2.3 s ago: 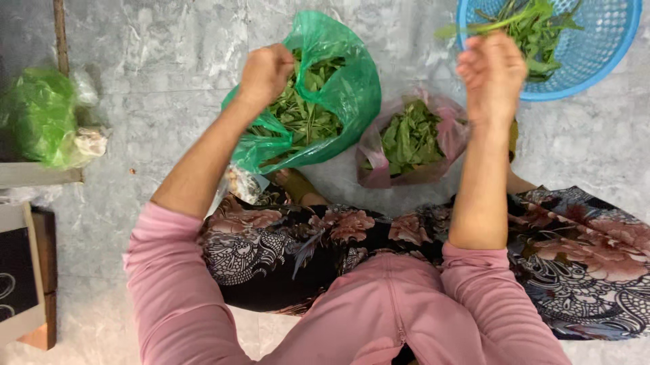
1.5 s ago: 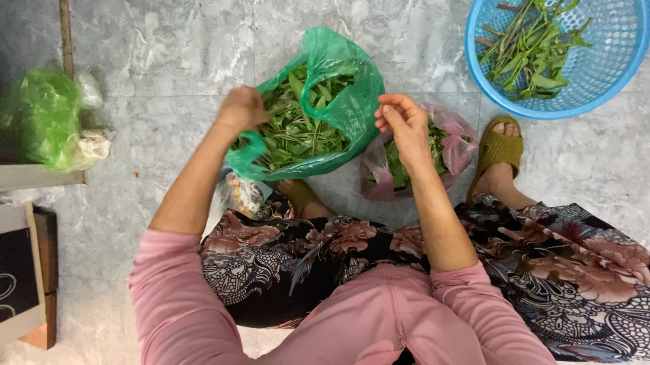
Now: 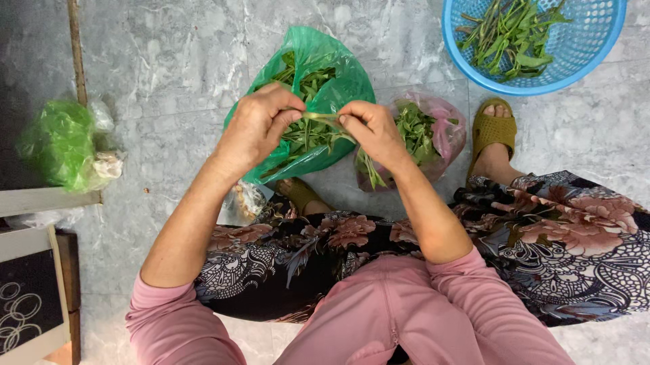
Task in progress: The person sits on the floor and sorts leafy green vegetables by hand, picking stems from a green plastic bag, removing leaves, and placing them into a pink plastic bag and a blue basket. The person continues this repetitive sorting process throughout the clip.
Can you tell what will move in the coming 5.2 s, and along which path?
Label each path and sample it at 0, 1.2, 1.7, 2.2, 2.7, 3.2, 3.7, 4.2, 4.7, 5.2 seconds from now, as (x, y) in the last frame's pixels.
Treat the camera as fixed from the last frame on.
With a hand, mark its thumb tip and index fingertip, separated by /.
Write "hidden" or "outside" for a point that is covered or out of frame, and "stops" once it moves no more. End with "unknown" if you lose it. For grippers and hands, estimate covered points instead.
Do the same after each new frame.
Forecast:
long leafy green stem: (330, 120) (348, 91) (352, 101) (322, 95) (322, 98) (336, 113) (333, 97) (379, 101) hidden hidden
left hand: (298, 115)/(300, 108) (298, 119)/(298, 103) (341, 133)/(340, 133) (333, 112)/(331, 104) (338, 102)/(334, 97) (355, 116)/(347, 111) (346, 117)/(343, 107) (358, 143)/(355, 129) (318, 133)/(308, 131) (271, 118)/(272, 112)
right hand: (343, 119)/(340, 123) (361, 104)/(354, 109) (381, 89)/(373, 97) (340, 133)/(335, 141) (355, 111)/(349, 120) (379, 108)/(371, 110) (386, 124)/(390, 115) (371, 109)/(365, 111) (460, 63)/(455, 61) (324, 112)/(318, 110)

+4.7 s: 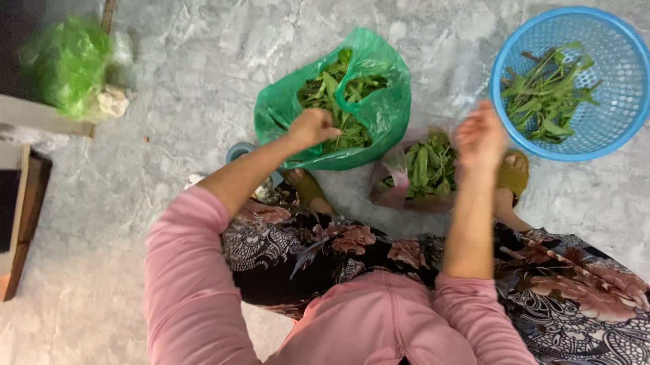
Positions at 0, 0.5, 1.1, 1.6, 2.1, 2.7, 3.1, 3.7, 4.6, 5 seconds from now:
thin leafy green stem: hidden (319, 88) (371, 109) (372, 100) (385, 104) (378, 125) (390, 99) (333, 86) (414, 125) hidden
left hand: (336, 135)/(326, 130) (300, 108)/(304, 103) (349, 113)/(348, 114) (348, 120)/(348, 120) (351, 118)/(351, 119) (362, 146)/(364, 154) (358, 136)/(364, 144) (371, 122)/(372, 119) (376, 144)/(376, 132) (315, 147)/(310, 124)
right hand: (490, 106)/(486, 103) (359, 117)/(353, 113) (382, 112)/(385, 102) (433, 105)/(431, 95) (423, 104)/(417, 102) (391, 119)/(388, 115) (459, 88)/(448, 94) (387, 118)/(380, 127) (415, 127)/(413, 129) (439, 112)/(439, 101)

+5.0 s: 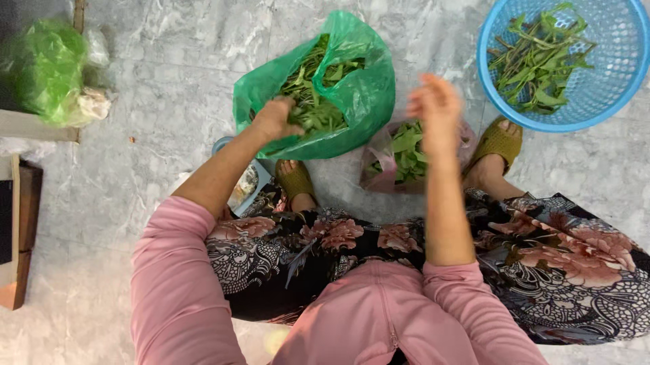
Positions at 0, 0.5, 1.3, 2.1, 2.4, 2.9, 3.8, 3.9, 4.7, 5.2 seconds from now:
leafy green shoot: hidden (281, 75) (320, 86) (323, 66) (312, 58) (332, 62) (327, 75) (328, 76) (334, 83) (339, 95)
left hand: (299, 132)/(292, 108) (284, 107)/(285, 92) (298, 103)/(295, 69) (300, 105)/(305, 100) (303, 99)/(308, 94) (322, 110)/(320, 103) (315, 123)/(310, 115) (316, 123)/(310, 115) (314, 130)/(313, 120) (322, 133)/(323, 129)
right hand: (423, 90)/(423, 78) (343, 138)/(349, 125) (337, 104)/(340, 97) (328, 89)/(329, 63) (322, 98)/(321, 93) (350, 76)/(345, 77) (329, 102)/(330, 96) (335, 97)/(336, 92) (349, 93)/(351, 82) (347, 99)/(350, 94)

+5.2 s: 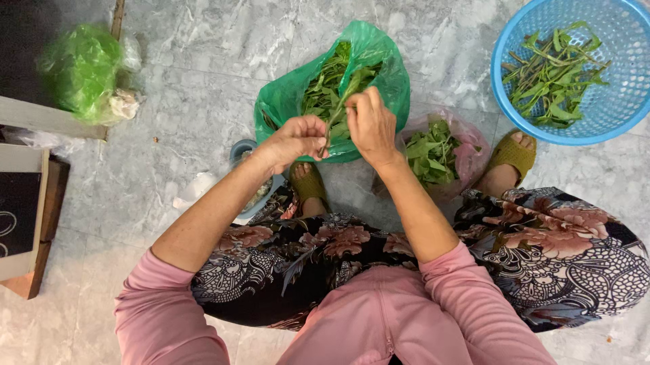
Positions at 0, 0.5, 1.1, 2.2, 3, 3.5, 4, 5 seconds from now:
leafy green shoot: (342, 104) (310, 83) (310, 111) (479, 75) hidden hidden hidden hidden
left hand: (325, 141)/(326, 137) (318, 119)/(316, 117) (332, 122)/(332, 119) (316, 131)/(318, 121) (286, 122)/(296, 112) (316, 88)/(321, 73) (303, 83)/(308, 77) (301, 135)/(297, 133)
right hand: (351, 108)/(353, 104) (328, 130)/(321, 128) (369, 111)/(361, 115) (454, 93)/(446, 87) (354, 272)/(354, 255) (310, 235)/(313, 213) (308, 202)/(309, 179) (308, 132)/(308, 126)

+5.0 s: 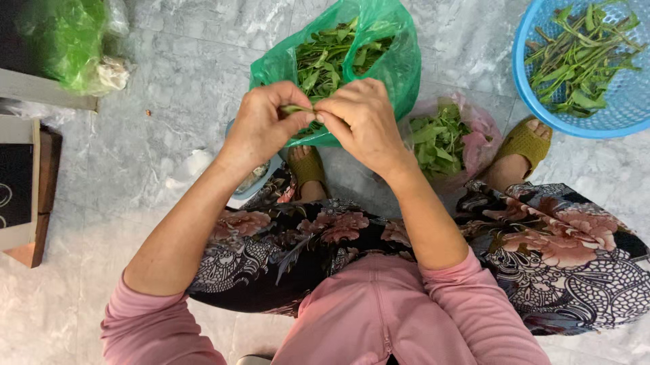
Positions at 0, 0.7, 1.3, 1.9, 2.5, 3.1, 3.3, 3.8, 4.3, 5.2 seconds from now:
thick leafy green stem: (308, 109) (330, 134) (325, 134) (337, 136) (322, 122) (321, 110) (323, 106) (371, 145) (361, 117) hidden
sprig with round bright green leaves: hidden (358, 115) (355, 115) (363, 124) (342, 107) (345, 136) (346, 145) (348, 168) (350, 167) (423, 137)
left hand: (310, 118)/(305, 115) (304, 93)/(305, 87) (302, 89)/(301, 84) (311, 96)/(308, 87) (296, 80)/(293, 75) (320, 99)/(317, 103) (321, 100)/(317, 101) (355, 107)/(349, 109) (370, 101)/(364, 107) (417, 104)/(416, 101)
right hand: (318, 115)/(318, 108) (356, 111)/(347, 105) (330, 131)/(323, 136) (341, 130)/(331, 141) (398, 80)/(397, 81) (321, 109)/(328, 109) (327, 108)/(334, 109) (415, 117)/(423, 121) (367, 113)/(371, 118) unknown

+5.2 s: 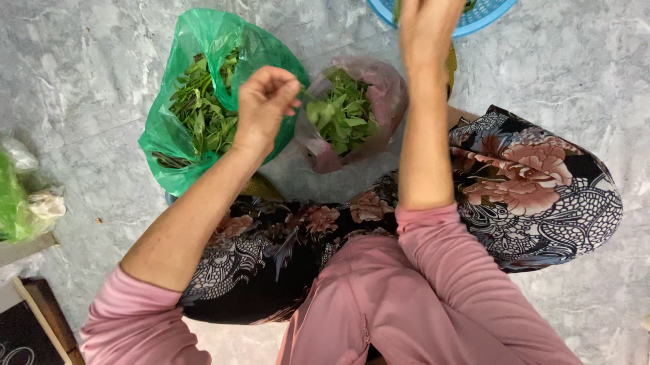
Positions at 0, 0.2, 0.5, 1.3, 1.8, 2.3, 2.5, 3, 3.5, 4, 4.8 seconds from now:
short leafy green sprig: hidden hidden hidden hidden hidden (227, 122) (234, 127) (244, 133) (237, 106) (231, 93) (240, 94)
pink plastic bag of leaves: (350, 112) (350, 112) (344, 121) (250, 142) stops
left hand: (296, 87)/(294, 84) (319, 130)/(322, 108) (306, 173)/(322, 153) (244, 157)/(222, 131) (219, 128)/(210, 129) (233, 139)/(222, 117) (242, 142)/(227, 121) (241, 141)/(241, 134) (227, 121)/(233, 131) (226, 118)/(236, 123) (239, 124)/(246, 126)

